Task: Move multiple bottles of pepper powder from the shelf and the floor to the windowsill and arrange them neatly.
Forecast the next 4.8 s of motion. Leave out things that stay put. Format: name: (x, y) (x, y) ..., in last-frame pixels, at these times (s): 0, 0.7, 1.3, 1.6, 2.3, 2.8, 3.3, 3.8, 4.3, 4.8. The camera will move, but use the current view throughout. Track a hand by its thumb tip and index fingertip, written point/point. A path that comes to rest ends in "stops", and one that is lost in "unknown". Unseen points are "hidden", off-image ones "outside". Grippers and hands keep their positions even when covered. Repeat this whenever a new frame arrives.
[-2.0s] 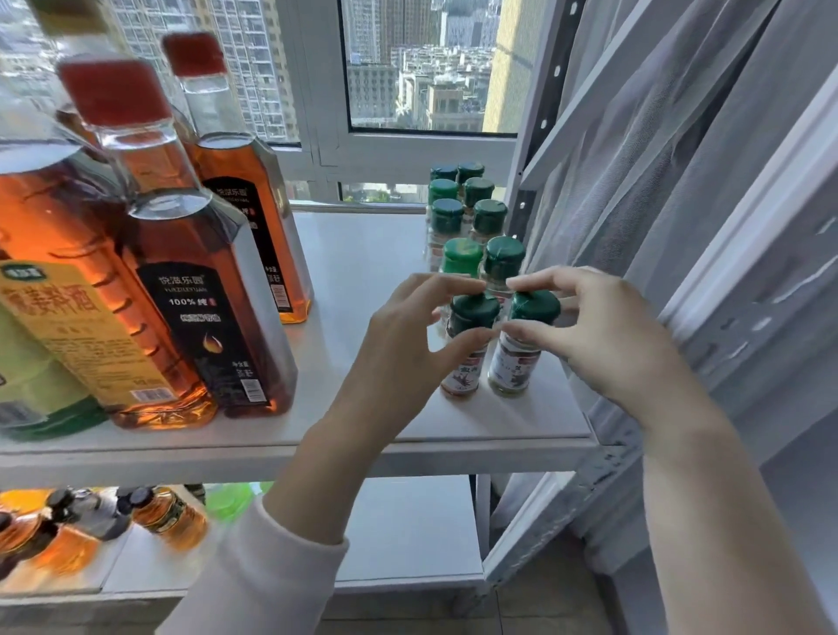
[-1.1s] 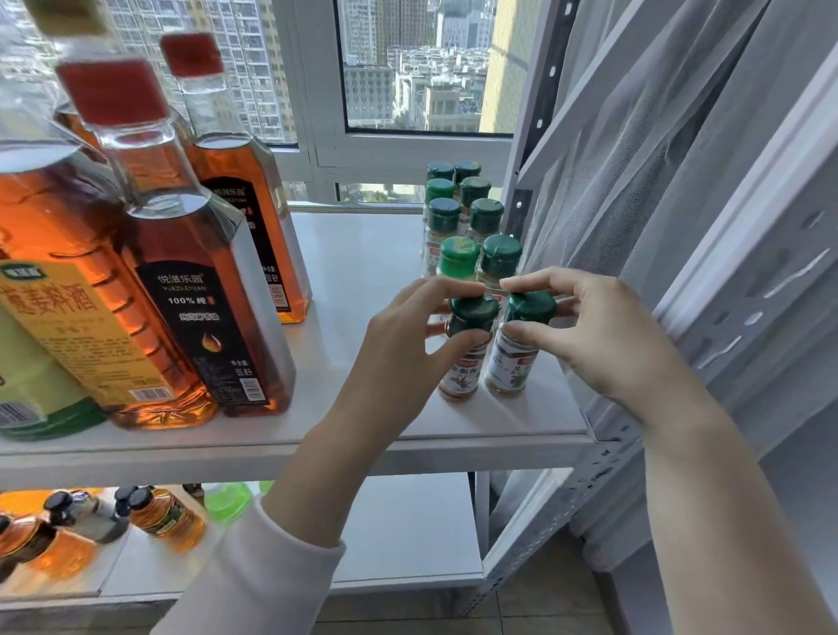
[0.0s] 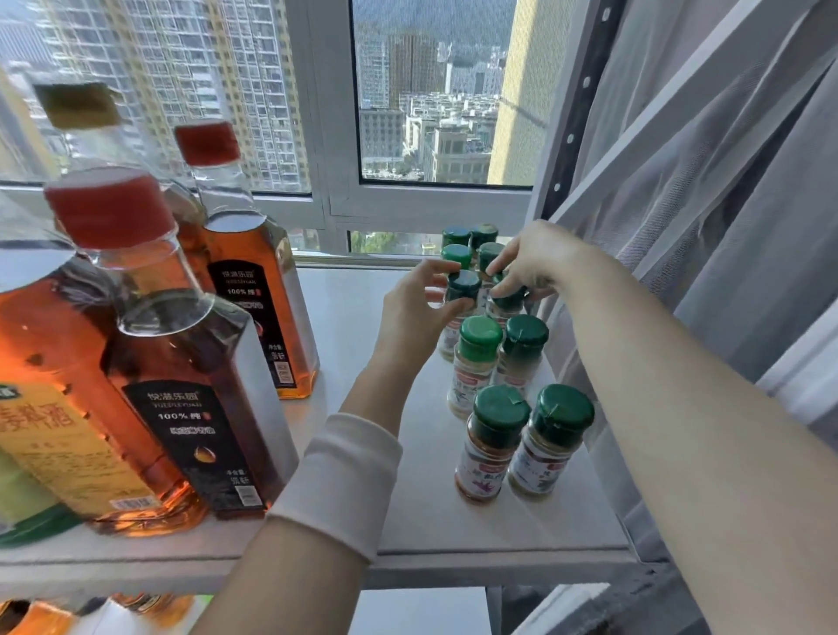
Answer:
left hand: (470, 300)/(456, 266) (469, 285)/(451, 250) (461, 247)/(444, 242) (463, 250)/(449, 245) (444, 218)/(433, 215) (464, 233)/(450, 228) (465, 235)/(453, 229) (442, 173)/(425, 174) (350, 306)/(357, 271) (140, 518)/(140, 453)
right hand: (486, 294)/(486, 278) (493, 276)/(505, 260) (475, 242)/(500, 232) (471, 253)/(490, 240) (485, 206)/(514, 199) (467, 234)/(479, 220) (483, 242)/(496, 231) (466, 185)/(497, 168) (418, 109)/(454, 71) (247, 472)/(276, 402)

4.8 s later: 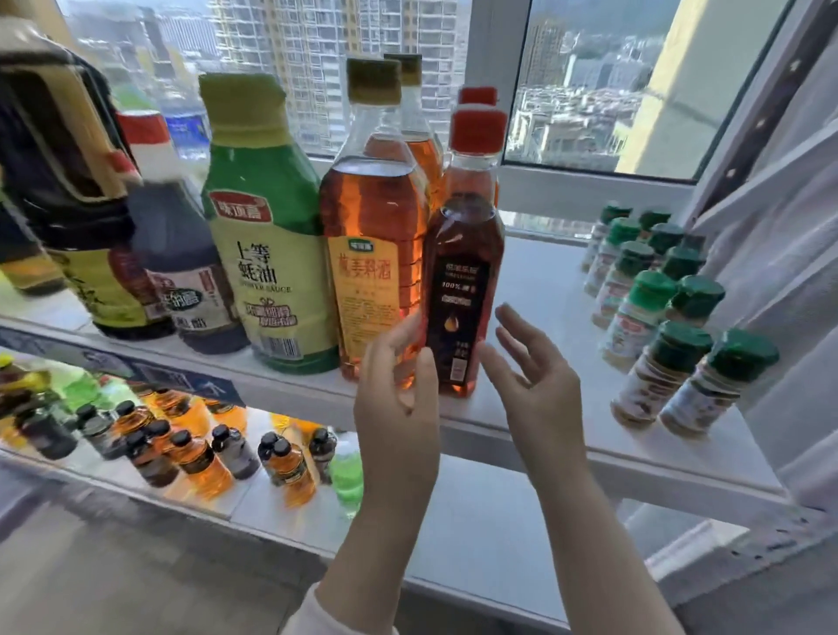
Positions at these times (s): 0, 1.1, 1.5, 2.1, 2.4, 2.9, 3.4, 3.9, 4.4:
red-capped oil bottle with black label: (461, 268) (552, 283) (556, 275) (550, 289) (553, 289) (555, 285) (550, 284) (550, 284) (557, 285)
red-capped oil bottle with black label: (479, 177) (479, 177) (479, 177) (469, 215) (474, 214) (499, 211) (525, 212) (529, 209) (538, 208)
left hand: (428, 347)/(427, 308) (457, 264)/(444, 256) (452, 265)/(437, 257) (450, 267)/(439, 259) (450, 266)/(442, 261) (444, 260)/(473, 259) (466, 248)/(505, 262) (486, 251)/(515, 265) (505, 250)/(526, 262)
right hand: (474, 345)/(496, 302) (539, 363)/(571, 312) (554, 343)/(573, 302) (603, 295)/(531, 280) (598, 280)/(526, 284) (579, 273)/(529, 299) (617, 283)/(533, 276) (613, 285)/(535, 278) (610, 286)/(534, 274)

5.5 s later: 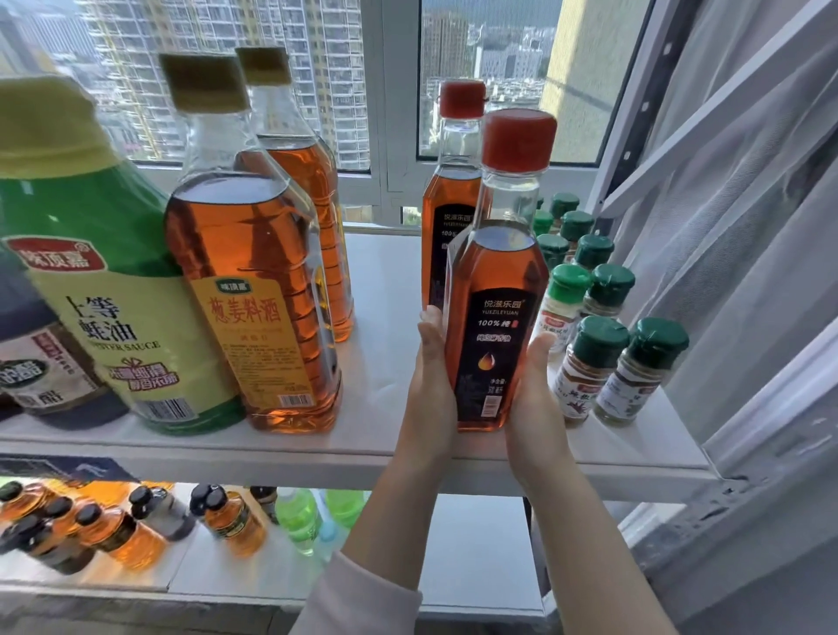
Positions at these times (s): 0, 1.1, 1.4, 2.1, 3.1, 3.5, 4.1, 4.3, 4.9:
red-capped oil bottle with black label: (495, 295) (489, 301) (488, 303) (497, 294) (531, 306) stops
red-capped oil bottle with black label: (449, 216) (461, 211) (464, 210) (470, 222) stops
gold-capped cooking wine bottle: (253, 275) (253, 275) (253, 275) (253, 275) (319, 273) (342, 272) (345, 274) (351, 269) (365, 276)
gold-capped cooking wine bottle: (300, 190) (300, 190) (300, 190) (300, 190) (300, 190) (300, 190) (304, 198) (311, 193) (328, 187)

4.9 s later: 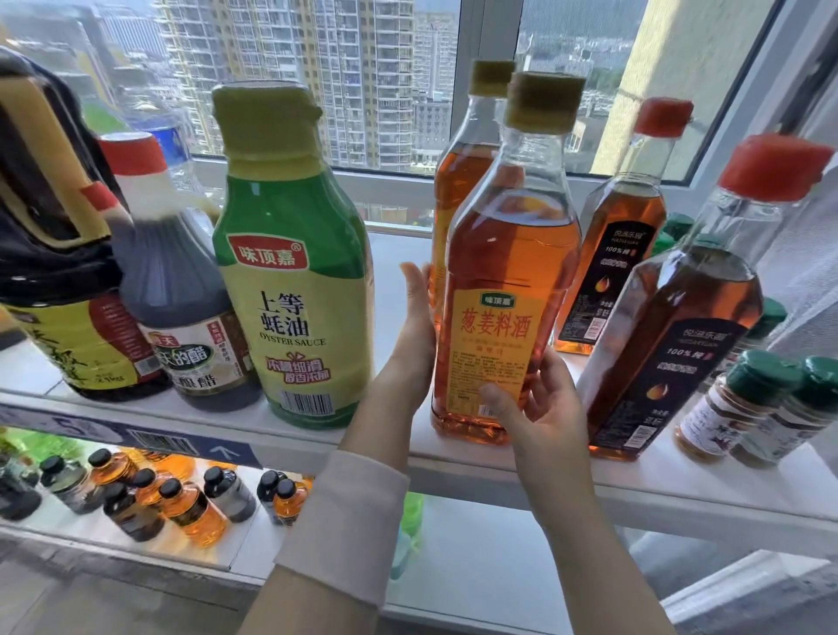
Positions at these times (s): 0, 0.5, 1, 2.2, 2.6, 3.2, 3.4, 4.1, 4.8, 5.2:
gold-capped cooking wine bottle: (505, 288) (513, 289) (519, 294) (510, 290) (520, 294) (534, 311) stops
gold-capped cooking wine bottle: (465, 196) (484, 199) (488, 199) (484, 206) stops
green oyster sauce bottle: (295, 272) (295, 272) (295, 272) (295, 272) (295, 272) (295, 272) (294, 277) (343, 277) (359, 271) (350, 278)
left hand: (415, 261)/(471, 276) (423, 257)/(492, 281) (434, 266)/(507, 292) (428, 298)/(458, 288) (445, 314)/(503, 311) (151, 443)/(228, 359) (200, 427)/(238, 366) (239, 409)/(276, 359) (310, 365)/(310, 328) (214, 386)/(235, 351)
right hand: (473, 385)/(509, 336) (474, 387)/(511, 339) (488, 397)/(513, 341) (539, 373)/(532, 323) (570, 383)/(542, 323) (362, 434)/(365, 376) (339, 393)/(382, 350) (394, 395)/(413, 350) (404, 394)/(417, 353) (359, 449)/(374, 392)

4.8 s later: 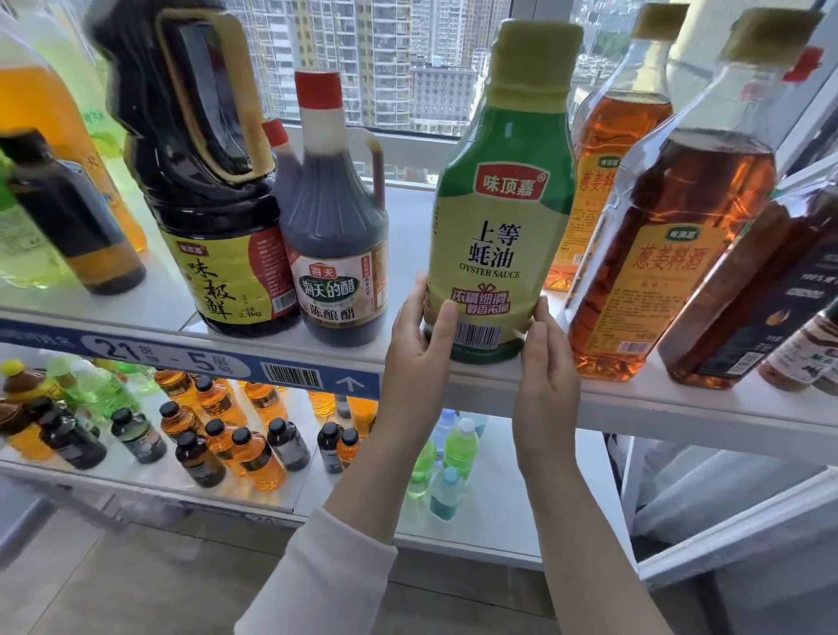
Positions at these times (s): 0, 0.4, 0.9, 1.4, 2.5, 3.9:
green oyster sauce bottle: (500, 209) (525, 222) stops
dark vinegar bottle with red cap: (334, 225) (334, 225) (332, 224) (361, 227) (369, 229) (368, 226)
large dark soy sauce jug: (203, 164) (203, 164) (203, 164) (203, 164) (247, 169) (221, 166)
left hand: (458, 295)/(433, 268) (392, 307)/(399, 280) (295, 312)/(297, 281) (310, 300)/(324, 276) (226, 297)/(196, 235) (338, 313)/(329, 269)
right hand: (533, 325)/(536, 291) (524, 363)/(520, 318) (358, 297)/(387, 273) (402, 308)/(413, 276) (241, 306)/(305, 260) (384, 320)/(405, 281)

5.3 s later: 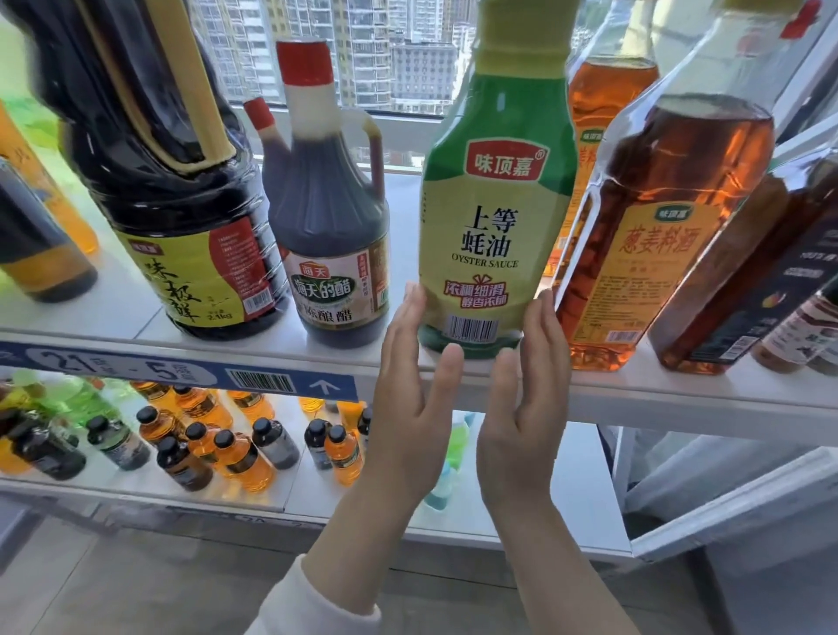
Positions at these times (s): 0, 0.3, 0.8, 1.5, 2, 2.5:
large dark soy sauce jug: (157, 164) (157, 164) (157, 164) (157, 164) (163, 143) (165, 145)
left hand: (454, 339)/(429, 279) (287, 327)/(279, 277) (299, 310)/(307, 267) (68, 278)/(105, 247) (98, 272)/(155, 243) (120, 274)/(155, 243)
right hand: (506, 347)/(529, 295) (382, 343)/(391, 295) (357, 320)/(387, 277) (209, 305)/(254, 264) (222, 292)/(264, 254) (216, 298)/(268, 258)

